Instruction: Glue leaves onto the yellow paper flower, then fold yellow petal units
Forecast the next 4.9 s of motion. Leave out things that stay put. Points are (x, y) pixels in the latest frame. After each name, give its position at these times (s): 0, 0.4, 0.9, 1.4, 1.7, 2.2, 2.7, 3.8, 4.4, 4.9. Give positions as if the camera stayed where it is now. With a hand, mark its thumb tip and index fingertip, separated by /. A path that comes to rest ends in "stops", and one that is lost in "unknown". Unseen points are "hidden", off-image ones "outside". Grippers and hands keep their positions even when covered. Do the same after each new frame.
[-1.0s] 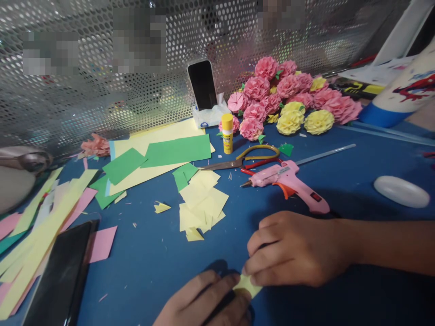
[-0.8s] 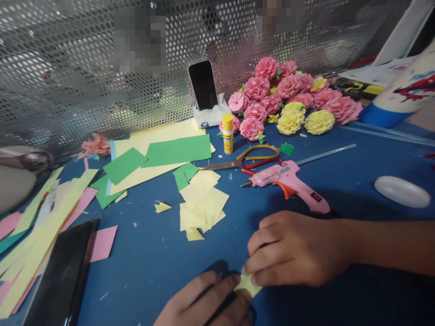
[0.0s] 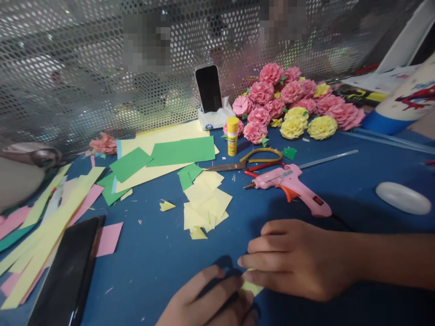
small yellow paper square: (251, 286) (247, 288) (258, 287) (247, 288) (261, 295) (247, 286) (247, 288) (245, 294) (243, 299) (241, 308)
left hand: (248, 313)/(256, 311) (240, 320)/(255, 314) (262, 312)/(253, 283) (238, 284)/(248, 291) outside/(263, 303) (237, 278)/(240, 273) (229, 272)/(233, 272) (239, 305)/(243, 301) (237, 305)/(236, 305) (225, 325)/(234, 307)
right hand: (265, 282)/(252, 278) (284, 311)/(245, 279) (265, 302)/(263, 269) (262, 268)/(255, 278) (264, 277)/(259, 286) (259, 275)/(243, 262) (247, 268)/(239, 259) (265, 299)/(253, 293) (258, 319)/(237, 290) (244, 321)/(228, 288)

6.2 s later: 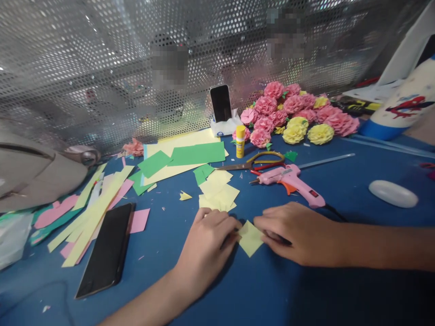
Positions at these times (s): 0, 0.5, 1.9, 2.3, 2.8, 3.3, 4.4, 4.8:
small yellow paper square: (250, 238) (249, 238) (247, 238) (247, 239) (244, 244) (245, 244) (246, 241) (245, 245)
left hand: (236, 233)/(239, 232) (237, 229)/(235, 238) (237, 242)/(246, 243) (248, 253)/(252, 255) (240, 274)/(254, 258) (238, 274)/(255, 258) (240, 264)/(250, 253) (235, 268)/(246, 260)
right hand: (264, 235)/(274, 241) (255, 230)/(262, 233) (260, 239)/(252, 243) (264, 243)/(251, 245) (255, 260)/(240, 237) (267, 259)/(252, 235) (250, 251)/(255, 238) (254, 239)/(253, 245)

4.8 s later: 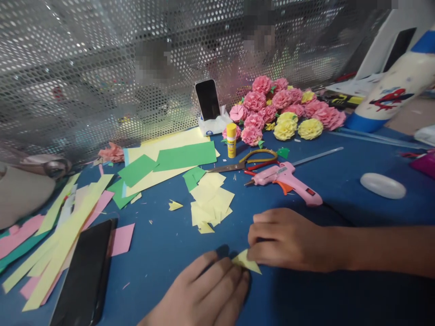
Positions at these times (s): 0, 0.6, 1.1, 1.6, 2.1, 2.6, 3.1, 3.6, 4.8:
small yellow paper square: (246, 261) (247, 261) (244, 256) (254, 256) (255, 257) (262, 263) (263, 267) (261, 269) (257, 259)
left hand: (238, 295)/(249, 277) (232, 277)/(243, 255) (235, 279)/(243, 267) (251, 309)/(267, 291) (252, 312)/(261, 297) (253, 317)/(263, 301) (253, 309)/(265, 296) (251, 313)/(263, 296) (247, 301)/(258, 286)
right hand: (256, 254)/(254, 257) (257, 266)/(253, 258) (259, 261)/(252, 261) (250, 258)/(249, 247) (251, 262)/(258, 248) (255, 277)/(265, 255) (259, 292)/(267, 261) (256, 279)/(264, 263) (252, 253)/(253, 256)

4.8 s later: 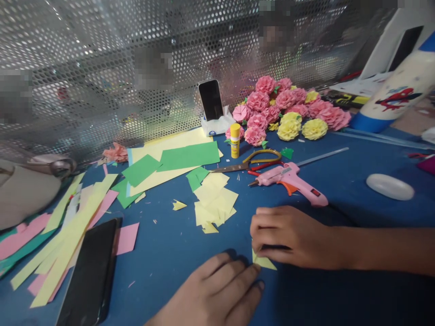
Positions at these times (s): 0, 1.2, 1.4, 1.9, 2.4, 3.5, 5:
left hand: (253, 302)/(264, 287) (247, 299)/(262, 279) (247, 298)/(261, 278) (249, 300)/(262, 280) (248, 297)/(260, 282) (249, 300)/(260, 285) (248, 310)/(273, 282)
right hand: (257, 254)/(258, 257) (267, 247)/(259, 253) (268, 249)/(260, 254) (268, 246)/(268, 253) (272, 250)/(270, 256) (270, 249)/(269, 254) (270, 265)/(262, 251)

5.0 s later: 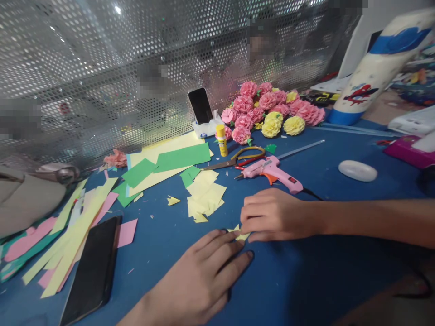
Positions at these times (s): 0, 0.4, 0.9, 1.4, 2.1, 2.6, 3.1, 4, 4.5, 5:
left hand: (230, 280)/(252, 256) (223, 273)/(251, 250) (222, 275)/(251, 252) (224, 278)/(248, 254) (233, 275)/(248, 256) (231, 274)/(248, 256) (233, 276)/(250, 256) (230, 268)/(245, 255) (237, 272)/(248, 253) (234, 278)/(245, 256)
right hand: (249, 241)/(244, 233) (249, 241)/(243, 231) (248, 230)/(250, 232) (238, 235)/(240, 233) (230, 235)/(241, 230) (230, 235)/(239, 229) (232, 232)/(238, 229) (248, 231)/(244, 232) (244, 228)/(239, 229) (243, 232)/(241, 229)

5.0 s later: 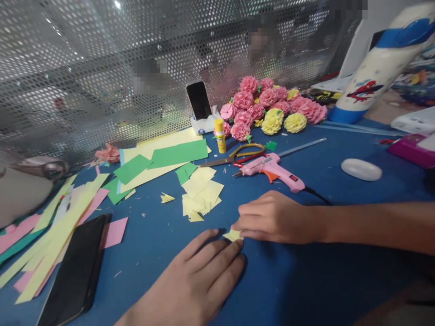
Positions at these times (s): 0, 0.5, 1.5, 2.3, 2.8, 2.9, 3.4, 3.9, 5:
small yellow paper square: (233, 235) (235, 235) (236, 236) (239, 249) (241, 253) (241, 252) (239, 251) (241, 252) (233, 240)
left hand: (230, 284)/(243, 259) (222, 270)/(238, 242) (220, 267)/(235, 254) (228, 269)/(239, 256) (225, 274)/(238, 256) (226, 272)/(239, 255) (224, 265)/(235, 257) (224, 274)/(237, 263) (227, 283)/(246, 264)
right hand: (241, 233)/(238, 230) (243, 230)/(246, 230) (246, 236)/(248, 234) (242, 238)/(239, 236) (235, 244)/(241, 246) (236, 242)/(242, 246) (240, 242)/(244, 245) (254, 252)/(264, 255) (236, 237)/(239, 237)

